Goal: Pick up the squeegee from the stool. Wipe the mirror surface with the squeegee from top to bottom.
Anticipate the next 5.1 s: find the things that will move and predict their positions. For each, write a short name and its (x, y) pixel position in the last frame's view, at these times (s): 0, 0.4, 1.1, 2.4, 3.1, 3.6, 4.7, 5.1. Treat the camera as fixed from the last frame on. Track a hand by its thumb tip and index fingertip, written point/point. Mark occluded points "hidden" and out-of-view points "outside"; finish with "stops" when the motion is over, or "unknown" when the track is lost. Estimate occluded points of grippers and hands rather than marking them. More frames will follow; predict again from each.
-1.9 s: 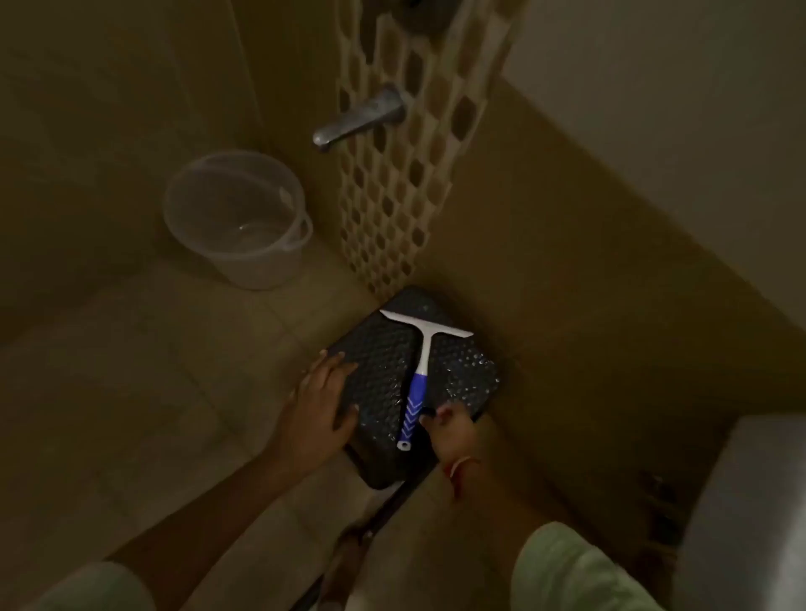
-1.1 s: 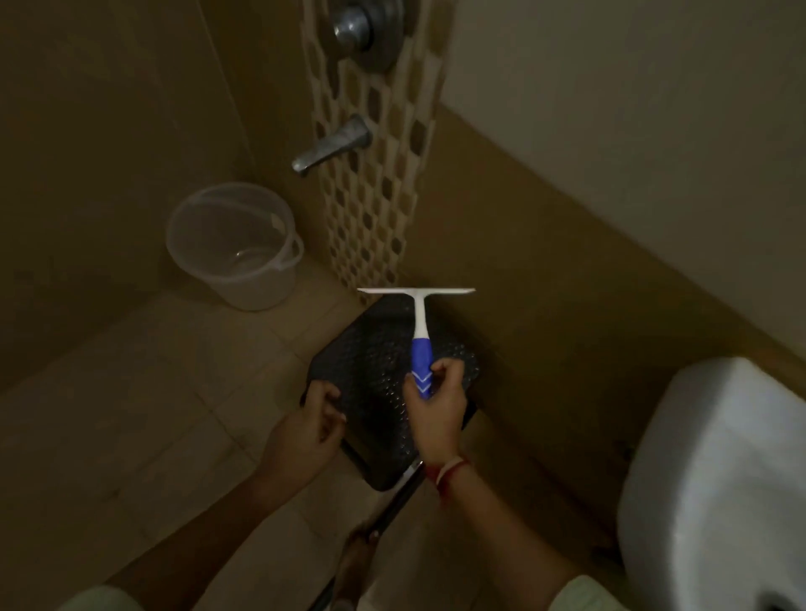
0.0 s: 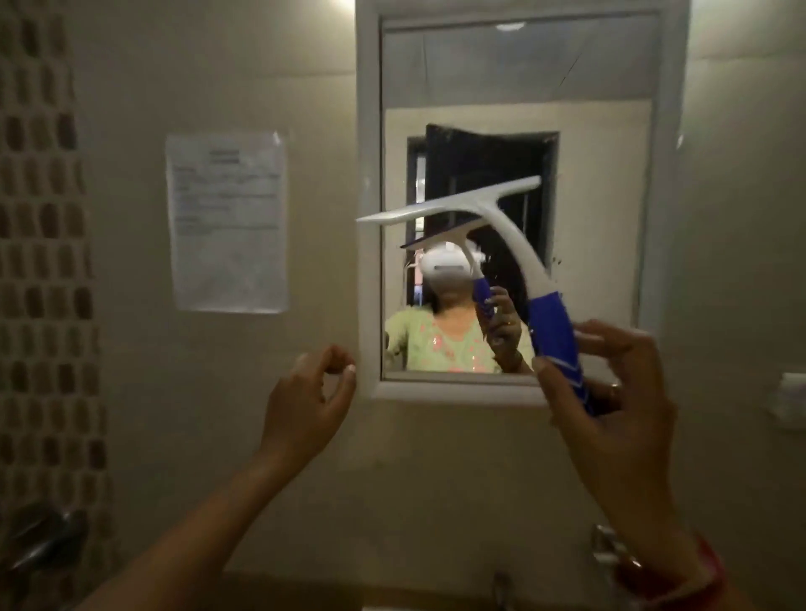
white and blue squeegee: (531, 267) (598, 153) (495, 62) (480, 146) (479, 136) (472, 186) (465, 227) (458, 286)
left hand: (352, 369)/(352, 369) (365, 261)/(349, 232) (368, 226)/(360, 183) (368, 225)/(354, 186) (367, 226)/(358, 189) stops
right hand: (538, 367)/(573, 330) (585, 238)/(626, 189) (468, 126)/(487, 91) (462, 212)/(482, 164) (461, 200)/(481, 156) (458, 251)/(480, 209) (448, 291)/(469, 256) (445, 356)/(460, 317)

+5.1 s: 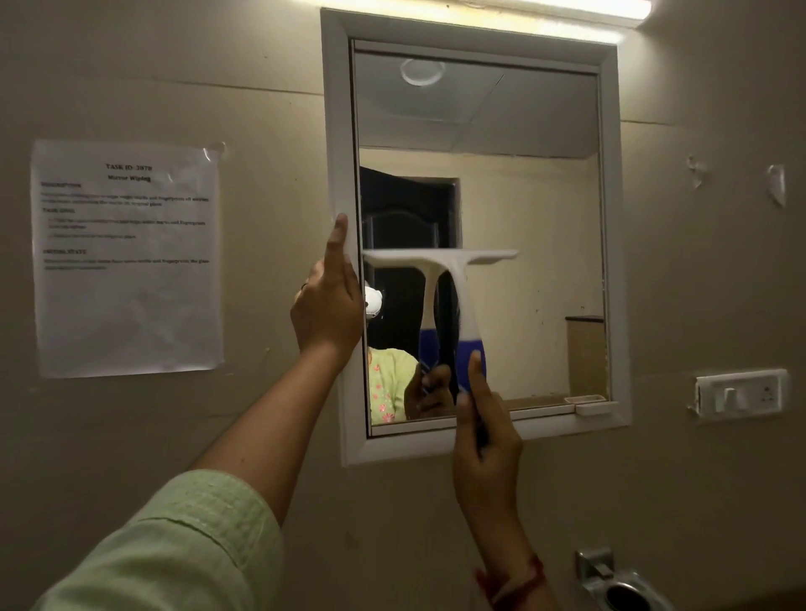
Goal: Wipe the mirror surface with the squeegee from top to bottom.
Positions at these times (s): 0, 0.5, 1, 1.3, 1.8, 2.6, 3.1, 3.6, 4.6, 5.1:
white and blue squeegee: (469, 320) (471, 348) (474, 369) (471, 320) (480, 317) (480, 424) (471, 436) (469, 441) (467, 444) (471, 453)
left hand: (346, 259)/(334, 218) (346, 258)/(332, 217) (342, 257)/(332, 219) (343, 257)/(331, 218) (341, 256)/(329, 219) (340, 259)/(329, 221) (341, 257)/(331, 222) (340, 259)/(330, 222) (339, 259)/(328, 224) (340, 256)/(310, 227)
right hand: (459, 402)/(474, 354) (463, 435)/(477, 385) (453, 449)/(473, 406) (460, 399)/(476, 356) (473, 394)/(485, 358) (469, 509)/(484, 468) (457, 522)/(469, 485) (453, 527)/(461, 491) (448, 528)/(464, 490) (455, 544)/(471, 501)

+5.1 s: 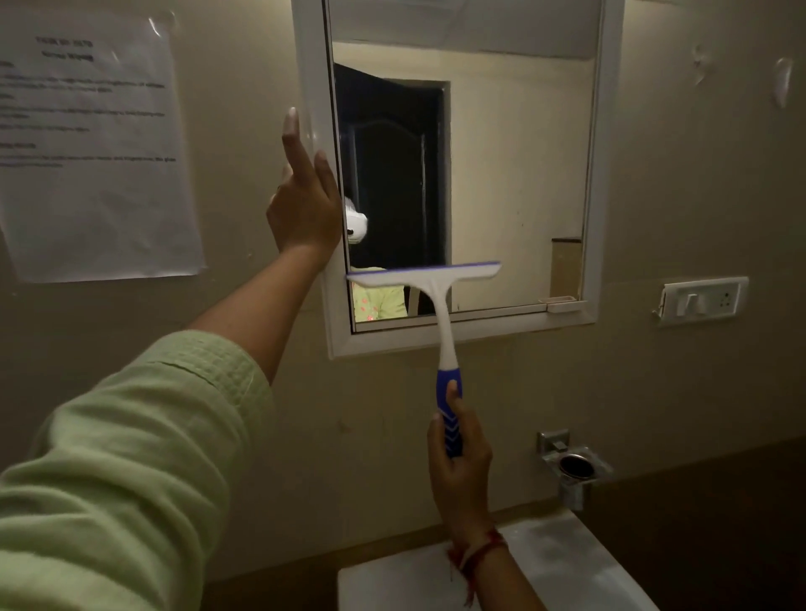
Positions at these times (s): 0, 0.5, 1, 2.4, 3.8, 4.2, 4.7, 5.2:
white and blue squeegee: (447, 343) (447, 355) (448, 352) (485, 300) outside (509, 41) (512, 92) (510, 144)
left hand: (315, 148)/(280, 115) (313, 149)/(281, 118) (314, 149)/(283, 120) (314, 147)/(287, 134) (320, 150)/(294, 131) (319, 151)/(296, 134) stops
right hand: (431, 417)/(445, 381) (434, 434)/(447, 395) (431, 427)/(451, 389) (450, 381)/(486, 342) (509, 32)/outside (501, 116)/(520, 74) (501, 165)/(519, 128) (497, 217)/(512, 181)

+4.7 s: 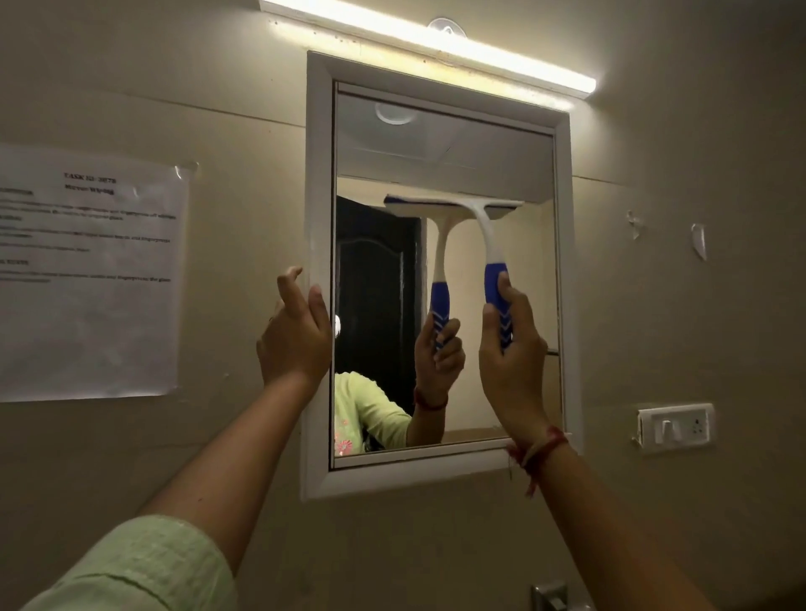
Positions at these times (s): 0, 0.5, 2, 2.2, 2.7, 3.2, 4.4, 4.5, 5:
white and blue squeegee: (492, 249) (493, 291) (486, 388) (487, 347) (497, 364) (496, 398) (500, 502) (501, 507) (508, 503)
right hand: (486, 308)/(500, 278) (484, 354)/(496, 322) (470, 463)/(485, 426) (474, 420)/(486, 384) (485, 436)/(498, 403) (483, 475)/(499, 437) (487, 594)/(504, 554) (488, 598)/(505, 554) (493, 591)/(515, 548)

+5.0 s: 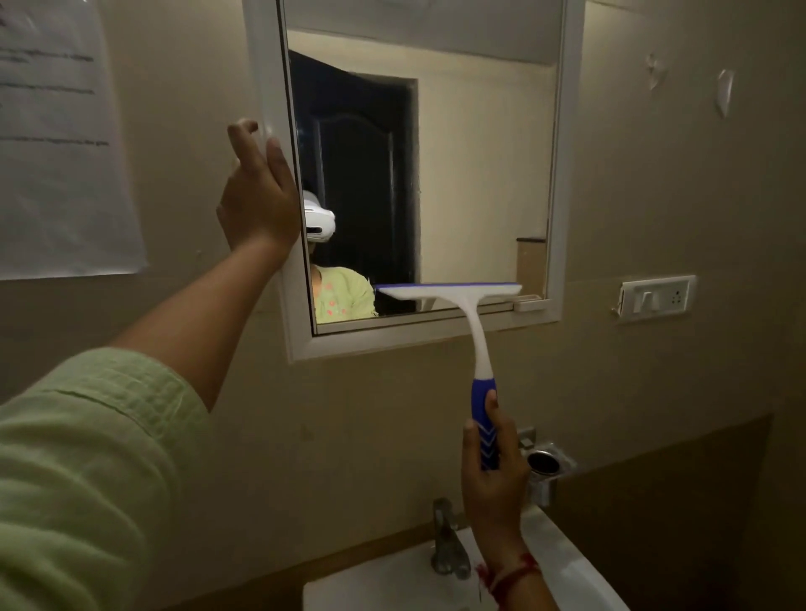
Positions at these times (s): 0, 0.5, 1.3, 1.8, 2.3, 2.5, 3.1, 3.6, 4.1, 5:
white and blue squeegee: (482, 357) (486, 348) outside outside (536, 87) (528, 170) (522, 205) (523, 222) (521, 233) (515, 276)
left hand: (266, 137)/(246, 128) (267, 136)/(246, 125) (269, 140)/(247, 128) (270, 139)/(247, 127) (269, 138)/(248, 127) (269, 140)/(246, 128) (271, 139)/(247, 128) (269, 140)/(245, 129) (268, 139)/(246, 128) (286, 137)/(247, 126)
right hand: (465, 425)/(486, 392) (463, 417)/(488, 388) (530, 31)/(549, 4) (528, 74)/(549, 41) (522, 157)/(544, 124) (514, 239)/(532, 206) (505, 276)/(524, 241) (508, 293)/(529, 258) (501, 303)/(527, 267) (500, 350)/(523, 307)

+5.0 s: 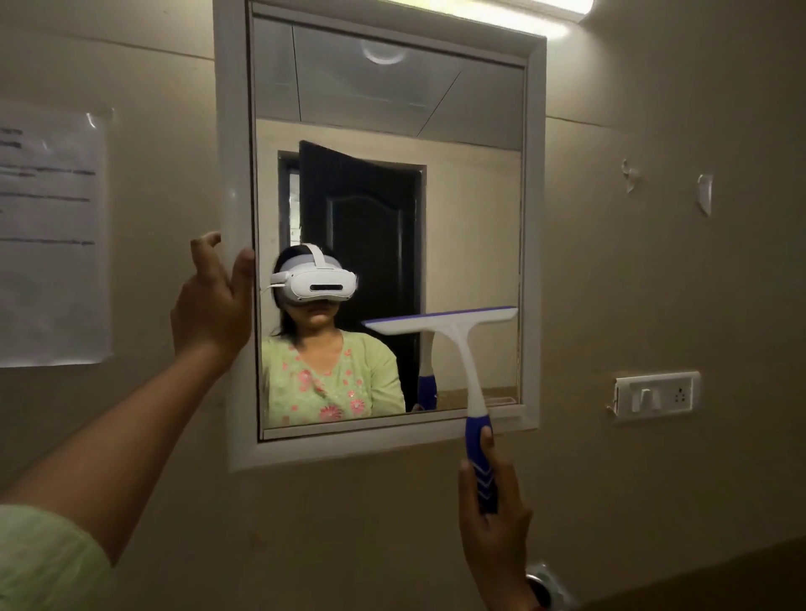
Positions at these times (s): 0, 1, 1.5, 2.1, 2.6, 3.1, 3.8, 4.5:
white and blue squeegee: (474, 388) (461, 441) (462, 460) (472, 475) (481, 482) (484, 485) (420, 288) (338, 95)
left hand: (244, 249)/(213, 235) (243, 250)/(217, 253) (244, 249)/(217, 242) (243, 248)/(216, 243) (244, 248)/(219, 254) (242, 248)/(213, 246) (240, 247)/(213, 244) (243, 251)/(220, 246)
right hand: (457, 470)/(478, 426) (435, 515)/(457, 472) (435, 542)/(461, 500) (445, 559)/(474, 514) (457, 565)/(487, 523) (461, 574)/(490, 531) (416, 379)/(440, 327) (340, 174)/(360, 124)

